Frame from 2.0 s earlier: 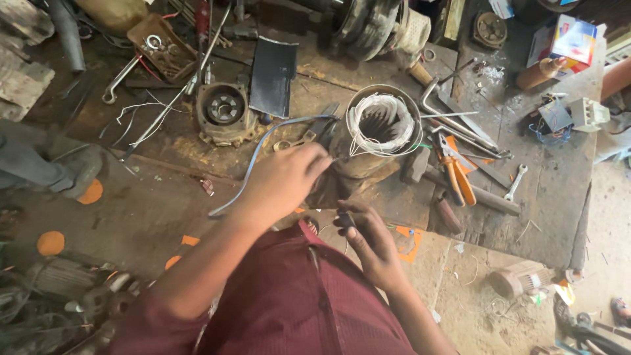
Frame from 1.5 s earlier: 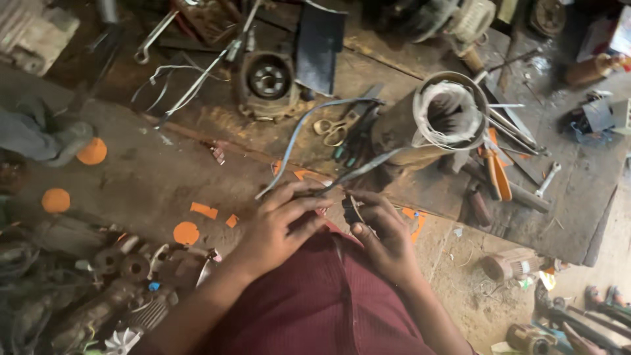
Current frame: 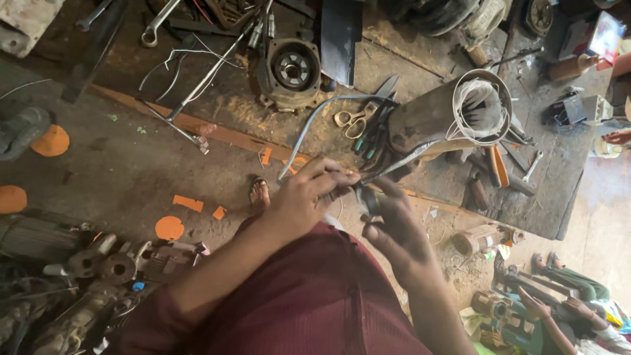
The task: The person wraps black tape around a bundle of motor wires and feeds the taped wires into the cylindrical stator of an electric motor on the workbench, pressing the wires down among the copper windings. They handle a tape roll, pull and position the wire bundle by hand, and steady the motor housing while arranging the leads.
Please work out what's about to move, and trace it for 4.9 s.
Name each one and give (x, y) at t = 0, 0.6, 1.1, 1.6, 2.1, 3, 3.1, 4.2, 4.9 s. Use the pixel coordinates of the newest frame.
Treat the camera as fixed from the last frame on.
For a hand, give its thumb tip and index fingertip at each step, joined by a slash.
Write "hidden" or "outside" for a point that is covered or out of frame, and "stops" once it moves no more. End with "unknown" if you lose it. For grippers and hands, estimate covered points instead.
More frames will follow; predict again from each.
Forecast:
black tape roll: (367, 200) (362, 201) (366, 196) (370, 191) (372, 195) (389, 198) (391, 195) (405, 168) (410, 164)
blue-grey motor cable with taped wires: (330, 189) (326, 187) (338, 177) (332, 177) (332, 182) (348, 177) (351, 172) (374, 186) (377, 178)
left hand: (343, 193)/(359, 176) (350, 190)/(348, 174) (358, 175)/(338, 180) (360, 181)/(353, 168) (367, 186)/(369, 167) (369, 178)/(358, 175) (370, 172)/(356, 174) (414, 181)/(408, 164) (410, 177)/(416, 154)
right hand: (364, 222)/(362, 200) (373, 195)/(387, 171) (386, 186)/(395, 176) (375, 189)/(385, 174) (378, 189)/(390, 179) (396, 189)/(402, 176) (405, 183)/(412, 172) (420, 175)/(423, 162) (420, 174)/(424, 161)

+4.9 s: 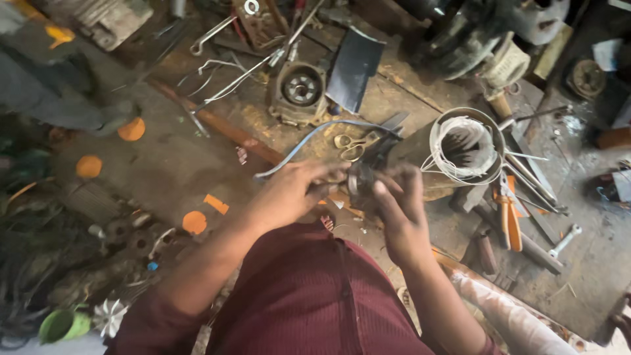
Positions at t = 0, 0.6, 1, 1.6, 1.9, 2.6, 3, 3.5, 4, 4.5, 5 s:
black tape roll: (360, 181) (359, 207) (382, 274) (357, 219) (371, 228) (410, 251) (426, 244) (420, 230) (425, 236) (443, 249) (425, 252)
blue-grey motor cable with taped wires: (315, 183) (326, 184) (333, 185) (319, 188) (318, 190) (333, 185) (328, 188) (307, 181) (307, 188) (309, 201) (299, 200)
left hand: (341, 187)/(353, 166) (351, 184)/(340, 180) (354, 188)/(351, 182) (361, 193)/(357, 185) (367, 182)/(354, 185) (343, 188)/(339, 173) (332, 189)/(333, 187) (327, 185)/(322, 174) (327, 184)/(319, 185) (322, 200)/(318, 195) (312, 197)/(305, 200)
right hand: (368, 194)/(376, 182) (381, 204)/(390, 191) (385, 229)/(373, 227) (363, 191)/(355, 203) (358, 205)/(360, 205) (413, 262)/(407, 269) (416, 256)/(420, 262) (416, 239)/(416, 244) (417, 247)/(420, 243) (438, 252)/(431, 251) (415, 263)/(416, 263)

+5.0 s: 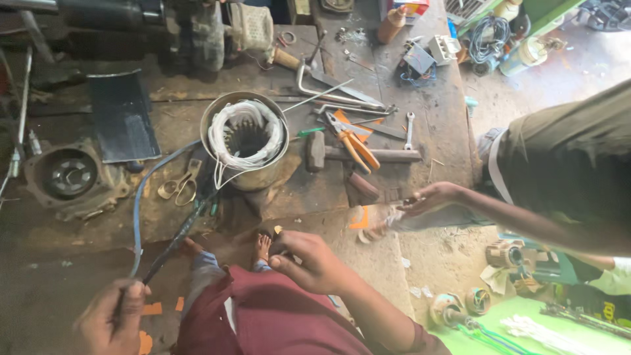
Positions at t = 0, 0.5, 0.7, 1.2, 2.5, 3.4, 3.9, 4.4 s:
blue-grey motor cable with taped wires: (133, 291) (133, 288) (141, 277) (136, 249) (57, 246) (325, 88) (315, 89) (246, 79)
left hand: (142, 278)/(145, 282) (155, 274)/(149, 269) (167, 259)/(161, 254) (188, 243)/(188, 235) (236, 171)/(225, 140) (217, 165)/(231, 151) (221, 157)/(231, 145) (190, 178)/(185, 162)
right hand: (276, 261)/(279, 259) (285, 254)/(287, 250) (288, 251)/(289, 247) (347, 172)/(361, 153) (113, 242)/(97, 219) (321, 99)/(324, 75) (294, 113)/(319, 69) (254, 136)/(257, 84)

